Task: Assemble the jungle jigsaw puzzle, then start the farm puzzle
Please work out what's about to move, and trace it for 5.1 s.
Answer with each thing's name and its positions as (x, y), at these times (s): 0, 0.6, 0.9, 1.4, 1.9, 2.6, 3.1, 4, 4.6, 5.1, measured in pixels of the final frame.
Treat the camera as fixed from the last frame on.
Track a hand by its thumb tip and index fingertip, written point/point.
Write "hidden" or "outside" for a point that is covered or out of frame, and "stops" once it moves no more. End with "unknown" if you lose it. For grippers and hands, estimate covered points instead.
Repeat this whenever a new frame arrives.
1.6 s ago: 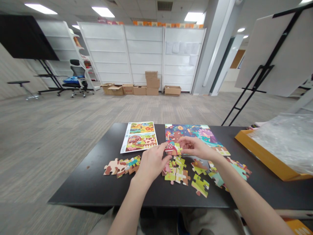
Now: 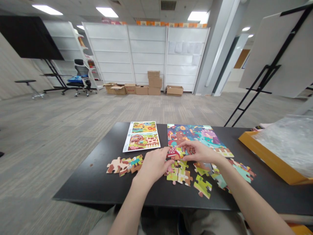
red barn puzzle piece: (175, 153) (175, 152) (175, 152) (175, 154) (175, 154) (174, 153) (175, 153) (191, 146) (189, 156) (190, 158)
left hand: (172, 160)/(171, 151) (172, 160)/(170, 150) (171, 161)/(169, 149) (172, 161)/(170, 153) (172, 162)/(170, 153) (171, 161)/(170, 151) (171, 161)/(170, 151) (172, 176)/(172, 163) (170, 175)/(171, 160) (167, 173)/(172, 159)
right hand: (182, 160)/(178, 149) (182, 159)/(178, 148) (182, 158)/(178, 147) (181, 160)/(177, 148) (181, 161)/(177, 149) (180, 161)/(177, 150) (180, 161)/(177, 150) (196, 151)/(194, 144) (197, 161)/(192, 151) (196, 158)/(197, 156)

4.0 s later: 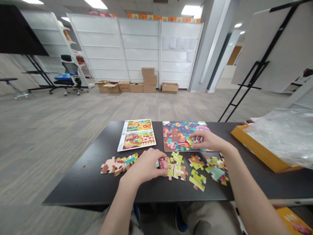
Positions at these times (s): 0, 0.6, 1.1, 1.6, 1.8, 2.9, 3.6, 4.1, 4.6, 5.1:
red barn puzzle piece: (186, 142) (184, 152) (185, 154) (188, 166) stops
pink puzzle piece: (163, 163) (164, 164) (164, 162) (167, 156) (171, 156) (174, 146) (173, 146) (172, 145) (173, 145) (183, 143)
left hand: (167, 172)/(167, 159) (166, 172)/(167, 157) (163, 169)/(168, 155) (168, 156)/(168, 146) (171, 155)/(169, 146) (167, 156)/(171, 151) stops
right hand: (191, 146)/(189, 140) (192, 156)/(187, 147) (190, 153)/(192, 151) (190, 156)/(189, 155) (177, 154)/(173, 152) (179, 142)/(180, 144) (178, 142)/(179, 145) (175, 144)/(176, 144) (178, 150)/(174, 144) (179, 147)/(180, 145)

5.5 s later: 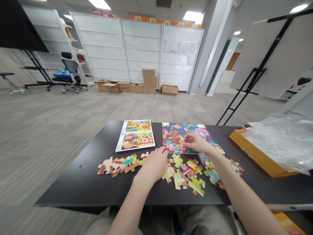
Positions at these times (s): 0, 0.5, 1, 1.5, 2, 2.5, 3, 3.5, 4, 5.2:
right hand: (182, 144)/(185, 142) (183, 145)/(187, 148) (182, 155)/(179, 151) (178, 152)/(176, 147) (178, 152)/(175, 145) (179, 148)/(180, 146) (181, 145)/(187, 145) (181, 144)/(183, 142) (182, 145)/(181, 141) (182, 151)/(176, 145)

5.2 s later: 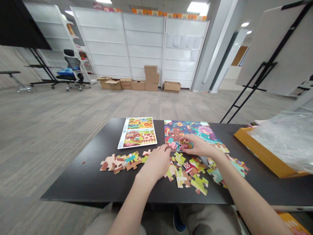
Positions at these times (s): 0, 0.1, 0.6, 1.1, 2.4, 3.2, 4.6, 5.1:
pink puzzle piece: (183, 144) (181, 144) (175, 146) (172, 146) (177, 146) stops
mint green puzzle piece: hidden hidden hidden hidden hidden hidden (239, 156) (233, 159)
left hand: (170, 157)/(172, 149) (169, 157)/(172, 149) (169, 157)/(172, 150) (169, 157)/(172, 150) (165, 153)/(167, 150) (194, 173)/(190, 168) (188, 166)/(187, 161) (182, 165)/(181, 160)
right hand: (185, 149)/(179, 143) (183, 149)/(177, 143) (178, 149)/(175, 146) (176, 149)/(174, 149) (186, 136)/(183, 136) (201, 153)/(200, 151) (242, 161)/(243, 159) (229, 165)/(229, 159)

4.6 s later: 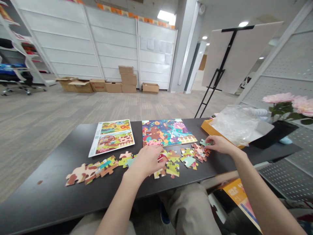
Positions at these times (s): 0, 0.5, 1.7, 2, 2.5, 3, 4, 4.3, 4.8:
left hand: (164, 158)/(163, 155) (158, 160)/(158, 155) (152, 161)/(153, 157) (146, 158)/(147, 153) (149, 167)/(151, 162) (160, 168)/(160, 165) (102, 172)/(104, 164) (106, 172)/(108, 161) (111, 170)/(112, 156)
right hand: (206, 146)/(207, 144) (197, 151)/(197, 147) (200, 142)/(201, 140) (176, 129)/(177, 130) (158, 131)/(160, 133) (158, 133)/(160, 135) (159, 133)/(161, 135) (158, 133)/(160, 136) (157, 135)/(159, 138)

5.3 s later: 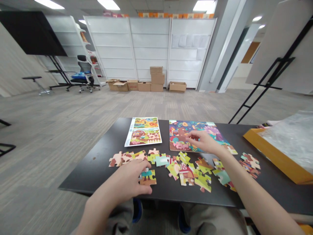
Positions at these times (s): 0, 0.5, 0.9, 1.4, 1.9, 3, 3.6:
pink and brown puzzle piece: (140, 157) (140, 157) (140, 157) (136, 153) (148, 155) (150, 160) hidden
cow-spotted puzzle piece: (117, 160) (117, 160) (117, 160) (117, 160) (117, 160) (110, 157) (162, 157)
left hand: (148, 190)/(150, 171) (128, 158)/(128, 152) (139, 163)/(139, 152) (135, 157)/(137, 146) (147, 161)/(149, 152) (115, 160)/(115, 148) (161, 162)/(165, 146)
right hand: (186, 139)/(187, 142) (186, 139)/(187, 143) (186, 140)/(186, 143) (187, 140)/(187, 143) (190, 134)/(191, 137) (189, 137)/(189, 139) (179, 149)/(177, 150)

